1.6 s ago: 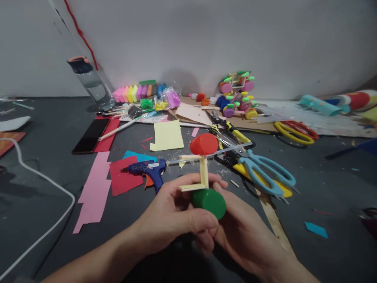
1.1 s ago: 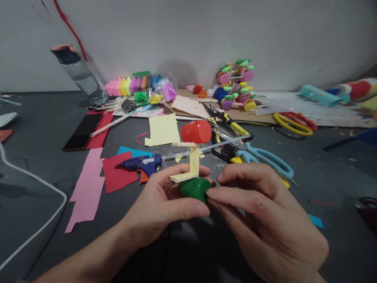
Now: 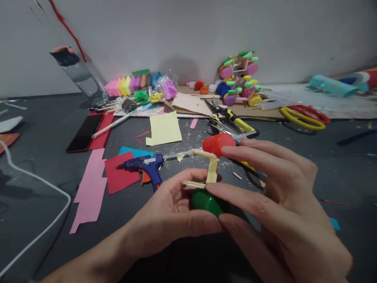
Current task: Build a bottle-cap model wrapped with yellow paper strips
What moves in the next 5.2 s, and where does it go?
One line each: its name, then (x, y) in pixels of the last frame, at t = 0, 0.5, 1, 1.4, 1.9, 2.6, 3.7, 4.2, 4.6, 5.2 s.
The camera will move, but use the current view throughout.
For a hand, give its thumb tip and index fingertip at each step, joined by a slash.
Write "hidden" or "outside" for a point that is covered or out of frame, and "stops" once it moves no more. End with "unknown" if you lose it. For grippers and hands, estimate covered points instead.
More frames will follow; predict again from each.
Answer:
red and green bottle-cap model with yellow strips: (212, 172) (213, 168) (209, 164) (227, 186) (215, 180) (218, 163) (190, 179) (200, 173) (213, 202) (214, 215)
left hand: (227, 223)/(221, 178) (223, 213)/(222, 173) (203, 201)/(203, 165) (209, 198)/(208, 175) (202, 177)/(197, 172) (185, 161)/(194, 161) (189, 165)/(191, 156) (199, 185)/(179, 142) (195, 174)/(209, 182) (211, 198)/(205, 198)
right hand: (226, 207)/(207, 188) (247, 173)/(239, 180) (202, 196)/(201, 173) (201, 197)/(205, 176) (190, 196)/(199, 164) (236, 187)/(205, 181) (209, 193)/(186, 195) (235, 157)/(219, 189) (226, 157)/(233, 195) (202, 172)/(215, 186)

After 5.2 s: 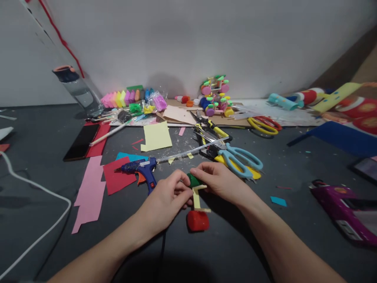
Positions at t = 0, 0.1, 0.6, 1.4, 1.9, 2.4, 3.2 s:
red and green bottle-cap model with yellow strips: (197, 200) (195, 201) (192, 202) (191, 202) (191, 203) (190, 194) (189, 188)
left hand: (195, 188)/(190, 189) (193, 189)/(191, 191) (194, 188)/(199, 190) (195, 187)/(196, 195) (195, 188)/(197, 195) (193, 181)/(196, 188) (155, 114)/(157, 108)
right hand: (187, 169)/(199, 180) (188, 171)/(196, 181) (189, 173)/(195, 185) (189, 175)/(194, 187) (187, 175)/(193, 185) (194, 163)/(198, 173) (224, 146)/(221, 153)

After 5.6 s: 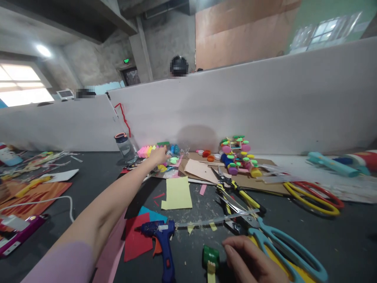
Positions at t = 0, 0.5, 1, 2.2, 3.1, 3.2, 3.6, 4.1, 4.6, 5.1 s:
clear bag of green clay: hidden (200, 155) (262, 233) (222, 262) (224, 259) (223, 259) (223, 256) (222, 255) (218, 245) (178, 194)
left hand: (170, 155)/(168, 151) (199, 159)/(196, 157) (244, 246)/(249, 254) (200, 274)/(201, 278) (193, 260)/(196, 269) (193, 259)/(197, 266) (198, 266)/(198, 266) (199, 267)/(198, 266) (192, 250)/(192, 254) (166, 186)/(166, 190)

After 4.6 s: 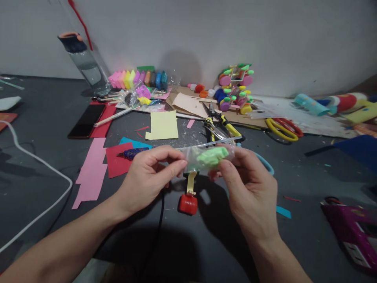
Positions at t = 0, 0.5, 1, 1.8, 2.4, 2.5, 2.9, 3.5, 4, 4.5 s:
clear bag of green clay: (210, 156) (168, 120) (160, 122) stops
light blue scissors: (252, 155) (252, 155) (252, 155) (252, 155) (252, 155) (252, 155) (245, 155) (244, 163) (253, 169) (256, 168)
left hand: (184, 161)/(184, 163) (154, 109)/(155, 115) (160, 106)/(157, 106) (222, 168)/(215, 164) (228, 132)/(229, 132) (220, 123)/(220, 120) (230, 122)/(227, 120) (237, 153)/(240, 149) (238, 154)/(242, 151) (250, 130)/(246, 126)
right hand: (221, 158)/(220, 152) (248, 150)/(239, 149) (334, 140)/(315, 141) (334, 141)/(309, 143) (318, 168)/(303, 161) (275, 173)/(267, 170) (253, 170)/(250, 173) (266, 166)/(260, 166) (274, 174)/(267, 175) (283, 165)/(271, 165)

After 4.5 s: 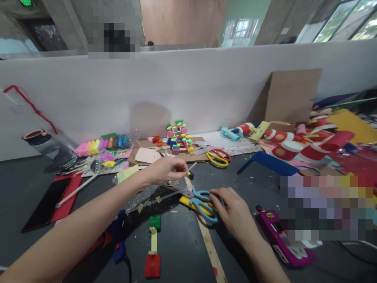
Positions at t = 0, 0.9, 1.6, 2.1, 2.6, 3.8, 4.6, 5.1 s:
long wooden skewer: hidden hidden hidden (206, 205) (182, 200) (154, 176) (145, 176) (142, 178)
light blue scissors: (199, 201) (200, 199) (199, 198) (199, 198) (199, 198) (194, 201) (190, 202) (200, 202)
left hand: (183, 175)/(182, 171) (150, 149)/(149, 144) (152, 142)/(152, 136) (183, 207)/(184, 207) (129, 228)/(138, 233) (131, 215)/(137, 224) (123, 213)/(131, 221) (122, 215)/(128, 227)

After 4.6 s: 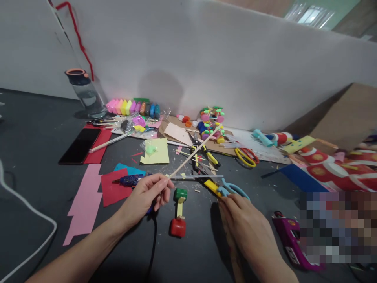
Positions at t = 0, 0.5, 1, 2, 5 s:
long wooden skewer: (195, 152) (193, 152) (196, 156) (177, 143) (190, 158)
black and yellow pliers: (203, 153) (203, 153) (203, 153) (228, 159) (194, 213)
left hand: (170, 179)/(172, 188) (170, 180)/(171, 193) (172, 181)/(173, 192) (163, 176)/(166, 191) (176, 203)/(174, 224)
right hand: (222, 202)/(220, 206) (228, 196)/(228, 191) (223, 167)/(225, 164) (226, 167)/(225, 162) (202, 218)/(185, 191)

